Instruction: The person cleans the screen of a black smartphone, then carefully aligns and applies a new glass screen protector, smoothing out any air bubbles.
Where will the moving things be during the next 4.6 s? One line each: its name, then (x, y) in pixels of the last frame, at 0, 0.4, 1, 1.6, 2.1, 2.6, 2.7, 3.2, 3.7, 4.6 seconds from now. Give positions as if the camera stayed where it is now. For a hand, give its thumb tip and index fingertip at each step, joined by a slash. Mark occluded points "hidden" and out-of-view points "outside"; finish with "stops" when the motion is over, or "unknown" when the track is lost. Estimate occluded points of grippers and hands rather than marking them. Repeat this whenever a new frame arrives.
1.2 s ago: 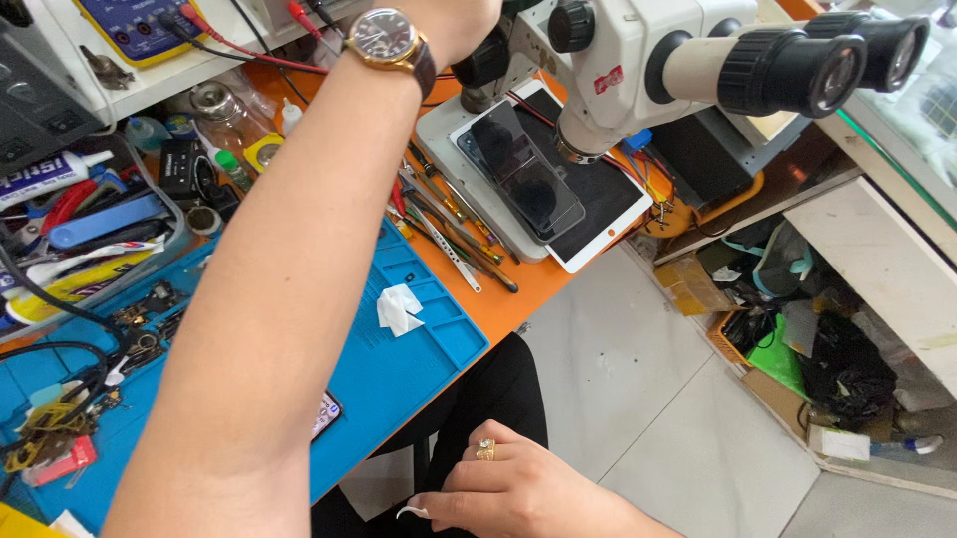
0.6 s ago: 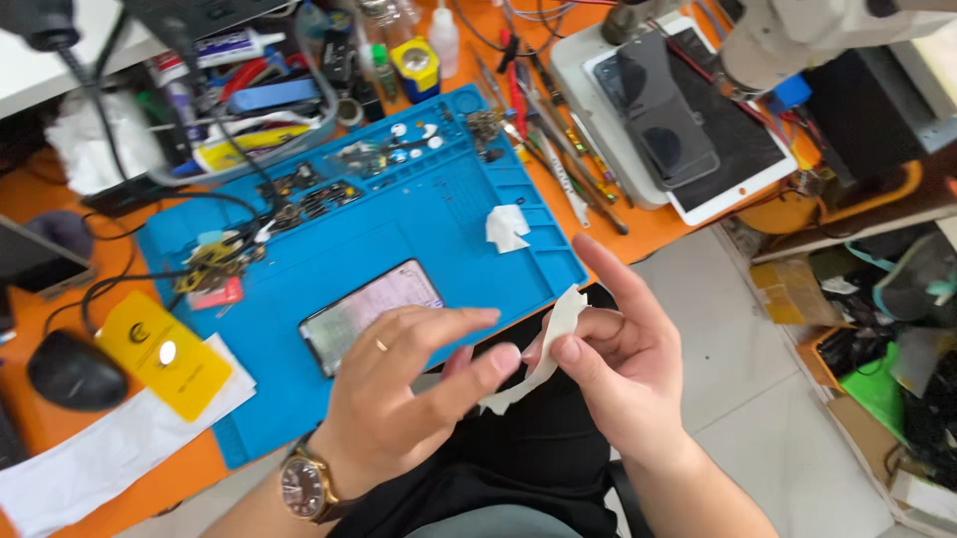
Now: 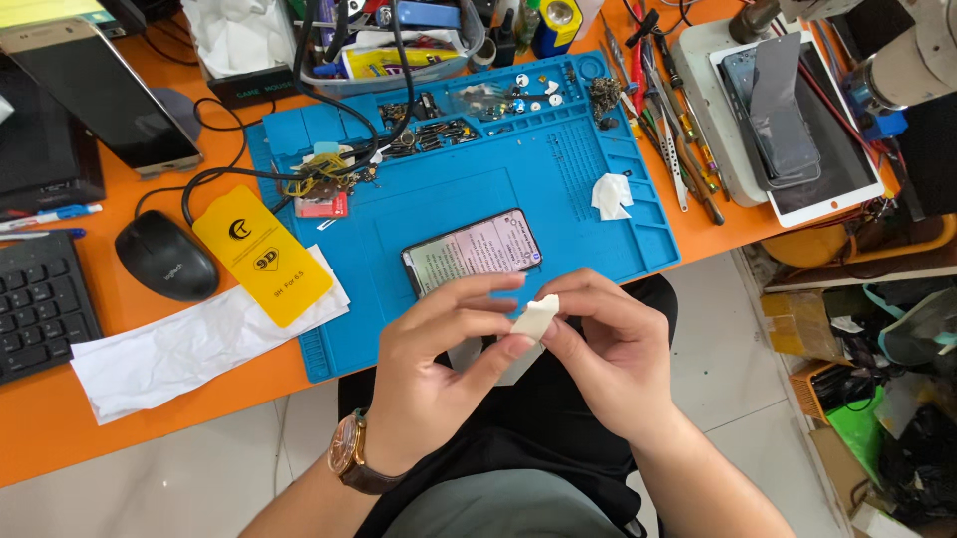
strip of cream masking tape: (526, 329) (517, 315) (535, 315) (547, 314) (577, 301) (562, 310) (563, 313) (561, 314) (537, 292) (500, 376)
left hand: (526, 349)/(527, 334) (518, 337)/(504, 316) (533, 333)/(522, 289) (526, 330)/(531, 319) (509, 330)/(535, 306) (528, 346)/(531, 328) (524, 345)/(530, 327) (536, 346)/(530, 324) (519, 300)/(507, 285) (500, 384)/(499, 375)
right hand: (541, 328)/(533, 316) (546, 311)/(539, 297) (563, 292)/(565, 298) (587, 323)/(583, 303) (600, 315)/(612, 305) (582, 336)/(595, 321) (580, 341)/(604, 328) (584, 327)/(593, 321) (557, 307)/(568, 302) (504, 387)/(503, 382)

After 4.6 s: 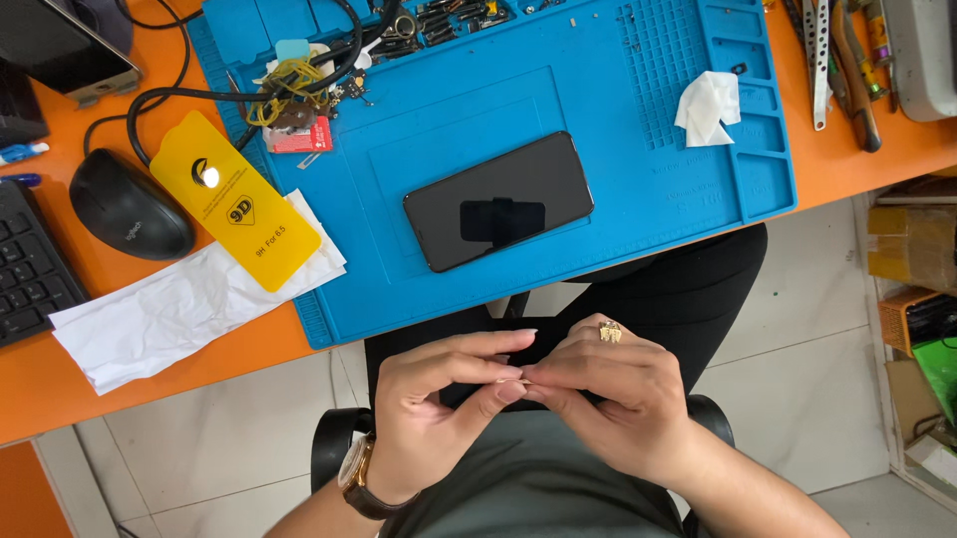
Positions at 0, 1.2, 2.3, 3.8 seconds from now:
strip of cream masking tape: (523, 380) (540, 354) (515, 347) (552, 315)
left hand: (522, 394)/(521, 381) (469, 271)/(442, 200) (472, 295)/(438, 203) (468, 282)/(408, 201)
right hand: (528, 392)/(527, 386) (553, 366)/(527, 245) (529, 341)/(475, 269) (573, 312)/(560, 202)

